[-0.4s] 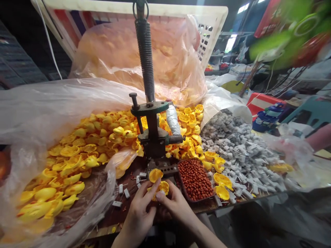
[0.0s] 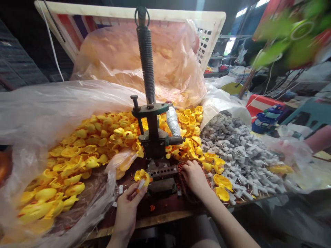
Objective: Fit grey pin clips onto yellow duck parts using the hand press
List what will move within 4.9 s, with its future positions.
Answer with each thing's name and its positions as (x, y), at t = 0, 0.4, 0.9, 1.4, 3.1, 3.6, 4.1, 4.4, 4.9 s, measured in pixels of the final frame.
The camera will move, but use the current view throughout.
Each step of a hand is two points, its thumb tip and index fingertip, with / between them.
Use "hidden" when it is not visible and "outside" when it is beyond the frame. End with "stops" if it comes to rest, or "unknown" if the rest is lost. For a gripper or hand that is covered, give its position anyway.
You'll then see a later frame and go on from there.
yellow duck shell: (142, 178) (147, 178) (151, 179) (151, 178) hidden hidden hidden hidden hidden
yellow duck shell: hidden hidden hidden hidden hidden hidden hidden (155, 188) (157, 204)
grey pin clip: hidden hidden hidden hidden hidden hidden (189, 165) (168, 190) (166, 201)
left hand: (145, 185)/(143, 179) (146, 182)/(147, 178) (148, 183)/(151, 180) (147, 182)/(151, 178) unknown
right hand: (185, 168)/(184, 173) (182, 173)/(178, 176) (156, 185)/(154, 184) (153, 186)/(158, 184) (204, 143)/(204, 143) (205, 145)/(205, 144) (188, 169)/(188, 163) (172, 189)/(164, 190) (169, 206)/(159, 211)

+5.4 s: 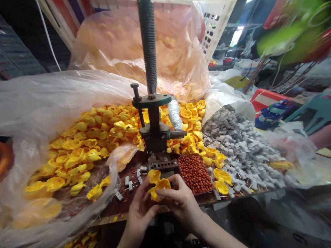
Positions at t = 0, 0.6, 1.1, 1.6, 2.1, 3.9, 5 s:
yellow duck shell: (159, 185) (148, 172) (151, 171) (150, 171) (150, 159) hidden hidden
yellow duck shell: (97, 190) (97, 190) (97, 190) (97, 190) (97, 190) (98, 186) (154, 178)
grey pin clip: (155, 185) (143, 176) (146, 174) (149, 168) (151, 163) hidden hidden
left hand: (154, 197)/(149, 179) (146, 178)/(145, 175) (148, 174)/(149, 171) (146, 175)/(149, 172) (155, 164)/(155, 162) (103, 186)/(99, 179) (158, 189)/(158, 178)
right hand: (162, 199)/(154, 193) (190, 164)/(189, 168) (158, 176)/(156, 178) (156, 176)/(154, 179) (164, 167)/(163, 167) (205, 134)/(209, 136) (157, 192)/(154, 195)

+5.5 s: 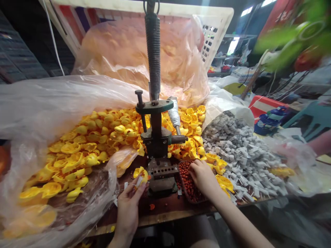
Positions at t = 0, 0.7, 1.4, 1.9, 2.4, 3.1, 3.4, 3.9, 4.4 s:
wrapped hand press lever: (174, 113) (174, 113) (221, 97) (175, 114) stops
yellow duck shell: (141, 176) (150, 170) (156, 166) hidden hidden hidden hidden hidden hidden
yellow duck shell: hidden hidden hidden hidden (99, 183) (155, 192) (150, 213) (158, 185) (151, 175)
grey pin clip: (139, 181) (146, 176) (154, 169) hidden hidden hidden hidden hidden hidden
grey pin clip: hidden hidden hidden hidden (211, 143) (164, 184) (161, 206) (153, 191) (146, 179)
left hand: (146, 182)/(143, 175) (153, 176)/(153, 170) (161, 170)/(160, 169) unknown
right hand: (193, 168)/(191, 172) (158, 178)/(160, 177) (192, 91)/(183, 112) (211, 139)/(211, 141) (206, 143)/(209, 142) (163, 185)/(166, 188) (155, 224)/(150, 204) (158, 194)/(163, 190) (184, 173)/(182, 174)

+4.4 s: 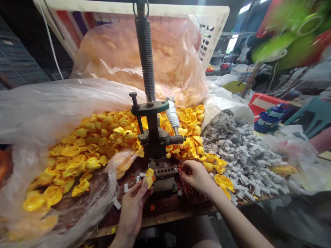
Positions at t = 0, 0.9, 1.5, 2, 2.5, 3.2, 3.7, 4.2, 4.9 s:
wrapped hand press lever: (173, 115) (173, 115) (204, 89) (173, 118) stops
yellow duck shell: (150, 177) (151, 164) (155, 165) hidden hidden hidden hidden hidden hidden
yellow duck shell: (81, 188) (81, 188) (81, 188) (81, 188) (107, 186) (151, 182) (151, 179) (144, 177) (148, 177)
grey pin clip: (145, 181) (152, 168) hidden hidden hidden hidden hidden hidden hidden
grey pin clip: hidden hidden hidden hidden (205, 143) (175, 170) (148, 193) (140, 182) hidden
left hand: (148, 183)/(148, 180) (156, 169)/(155, 166) (160, 169)/(159, 169) unknown
right hand: (183, 174)/(181, 175) (171, 163)/(171, 166) (178, 90)/(177, 101) (208, 135)/(207, 138) (204, 144)/(204, 142) (155, 199)/(152, 195) (161, 201)/(151, 194) (184, 175)/(182, 176) (158, 184)/(154, 185)

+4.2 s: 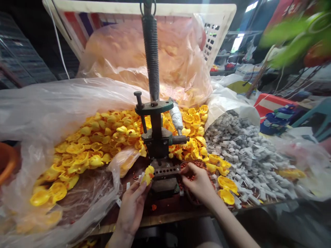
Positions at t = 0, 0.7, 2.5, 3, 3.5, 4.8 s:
yellow duck shell: hidden hidden hidden hidden (87, 180) (158, 185)
grey pin clip: hidden hidden hidden (213, 142) (198, 171) hidden
right hand: (187, 175)/(185, 176) (161, 183)/(157, 183) (213, 143)/(210, 143) (211, 143)/(213, 142) (205, 167)/(200, 164) (157, 194)/(167, 189)

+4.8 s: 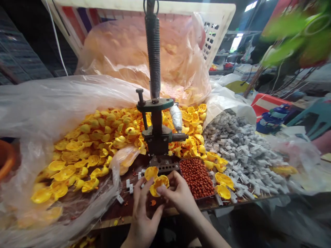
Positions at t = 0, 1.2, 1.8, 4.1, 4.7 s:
yellow duck shell: hidden hidden hidden (113, 179) (150, 177)
left hand: (158, 200)/(150, 179) (150, 178)/(153, 175) (149, 180)/(153, 177) (117, 185)/(114, 181) (148, 186)/(146, 174)
right hand: (157, 190)/(166, 185) (162, 184)/(159, 183) (161, 184)/(157, 183) (213, 141)/(212, 142) (187, 163)/(183, 154)

